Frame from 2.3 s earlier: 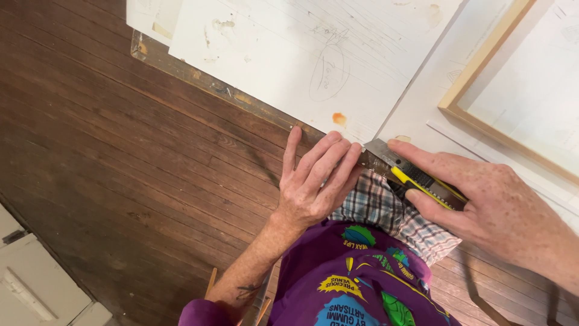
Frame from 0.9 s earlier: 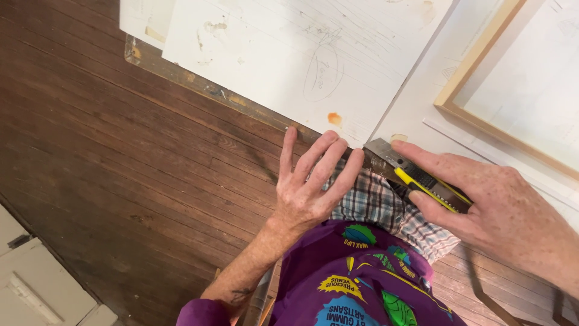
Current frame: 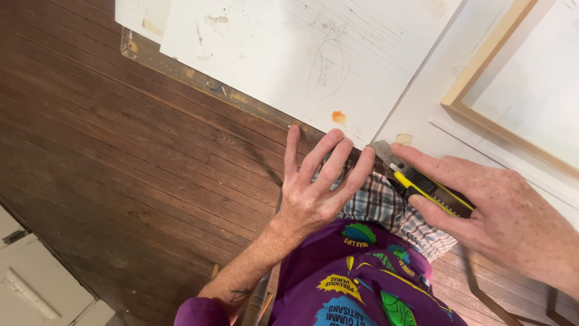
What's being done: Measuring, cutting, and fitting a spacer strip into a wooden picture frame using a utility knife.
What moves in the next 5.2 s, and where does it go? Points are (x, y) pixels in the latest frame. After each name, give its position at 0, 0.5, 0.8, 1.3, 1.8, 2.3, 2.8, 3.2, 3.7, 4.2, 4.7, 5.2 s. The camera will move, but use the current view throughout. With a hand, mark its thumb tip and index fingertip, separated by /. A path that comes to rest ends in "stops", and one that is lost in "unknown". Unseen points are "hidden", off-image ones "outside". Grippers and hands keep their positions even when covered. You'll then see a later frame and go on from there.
left hand: (362, 159)/(371, 152) (360, 162)/(370, 150) (358, 162)/(369, 150) (363, 163)/(359, 152) (359, 159)/(365, 148) (355, 158)/(366, 148) (356, 157)/(363, 148) (350, 160)/(362, 147) (349, 158)/(360, 148) (351, 162)/(362, 156) (363, 159)/(349, 162) (353, 152)/(349, 156)

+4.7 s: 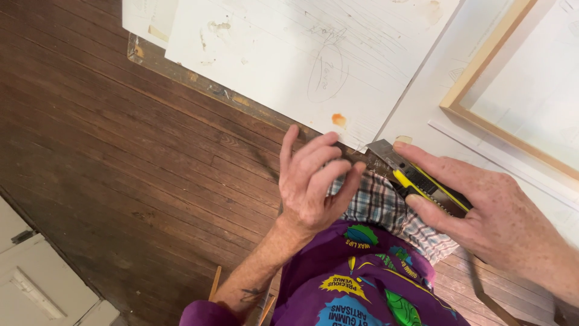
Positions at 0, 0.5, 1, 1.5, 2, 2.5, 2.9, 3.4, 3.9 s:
left hand: (361, 162)/(348, 165) (351, 154)/(347, 158) (337, 170)/(339, 167) (340, 142)/(340, 134) (348, 148)/(345, 146) (353, 150)/(354, 140) (355, 154)/(356, 144) (355, 152)/(357, 146) (351, 150)/(362, 146)
right hand: (413, 206)/(395, 148) (407, 206)/(389, 147) (411, 206)/(394, 146) (408, 204)/(401, 136) (402, 205)/(393, 142) (401, 204)/(394, 141) (401, 208)/(393, 144) (404, 209)/(396, 147) (403, 210)/(393, 149)

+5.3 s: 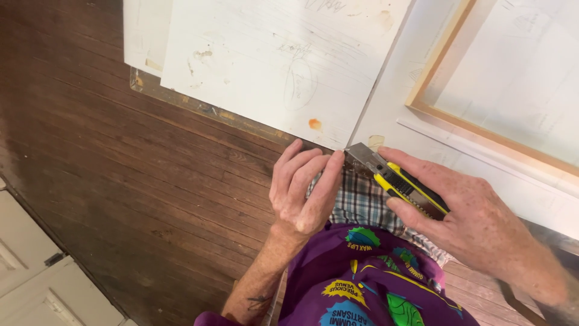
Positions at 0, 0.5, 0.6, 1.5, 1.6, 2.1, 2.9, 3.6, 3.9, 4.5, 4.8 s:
yellow and black utility knife: (398, 182) (536, 221) (528, 217) (498, 200) (498, 200) (498, 199) (499, 199) (495, 205) (508, 209) (490, 201) (489, 201)
left hand: (338, 156)/(340, 155) (420, 151)/(427, 138) (429, 144)/(438, 142) (444, 163)/(440, 152) (445, 164)/(444, 152) (439, 155)/(453, 150) (450, 157)/(456, 147) (471, 196)/(456, 146) (477, 203)/(459, 148) (475, 197)/(459, 147) (468, 193)/(457, 147)
right hand: (392, 209)/(380, 151) (514, 236)/(529, 184) (507, 237)/(520, 181) (485, 218)/(490, 164) (484, 218)/(488, 164) (486, 219)/(491, 166) (485, 219)/(489, 163) (483, 219)/(497, 170) (496, 222)/(515, 178) (477, 222)/(493, 172) (482, 219)/(488, 171)

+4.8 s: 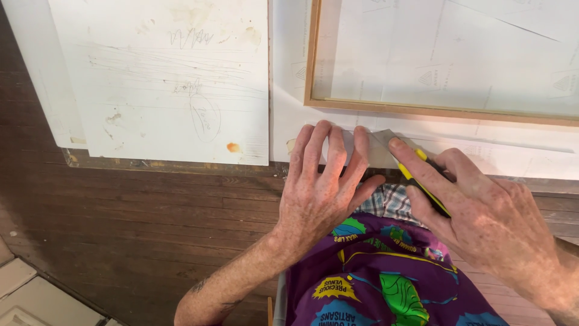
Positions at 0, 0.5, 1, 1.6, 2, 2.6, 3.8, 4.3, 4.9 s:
yellow and black utility knife: (413, 170) (429, 172) (399, 170) (427, 169) (316, 191) (304, 187) (305, 186) (304, 186) (298, 187)
left hand: (385, 171)/(359, 131) (377, 170)/(358, 131) (374, 172)/(356, 132) (354, 168)/(337, 139) (264, 187)/(251, 185) (245, 192)/(255, 175) (247, 191)/(257, 173) (261, 183)/(252, 171) (265, 181)/(250, 173)
right hand: (414, 188)/(399, 142) (426, 195)/(407, 132) (391, 179)/(392, 132) (398, 200)/(415, 127) (319, 214)/(291, 160) (306, 202)/(281, 156) (307, 203)/(282, 155) (305, 204)/(280, 155) (300, 206)/(273, 157)

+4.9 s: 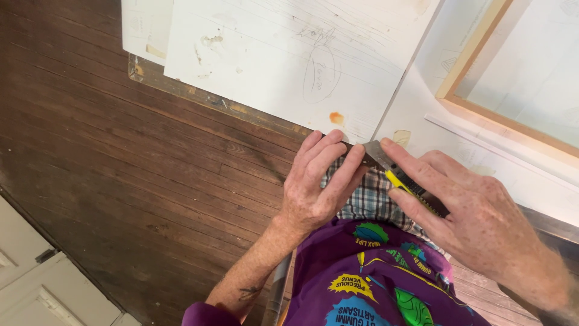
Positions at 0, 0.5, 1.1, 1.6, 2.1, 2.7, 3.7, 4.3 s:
yellow and black utility knife: (404, 180) (403, 179) (409, 177) (469, 196) outside outside outside outside
long white spacer strip: (508, 155) (508, 155) (508, 155) (508, 155) (508, 155) (508, 155) (502, 166) (506, 168)
small white sliver of tape: hidden (353, 141) (359, 143) (427, 161) (567, 191) outside outside outside
left hand: (363, 163)/(360, 150) (363, 162)/(355, 149) (363, 167)/(341, 174) (380, 178)/(358, 176) (538, 188)/(540, 197) outside outside outside
right hand: (395, 200)/(386, 140) (394, 198)/(384, 139) (400, 199)/(394, 136) (451, 217)/(452, 148) outside outside outside outside

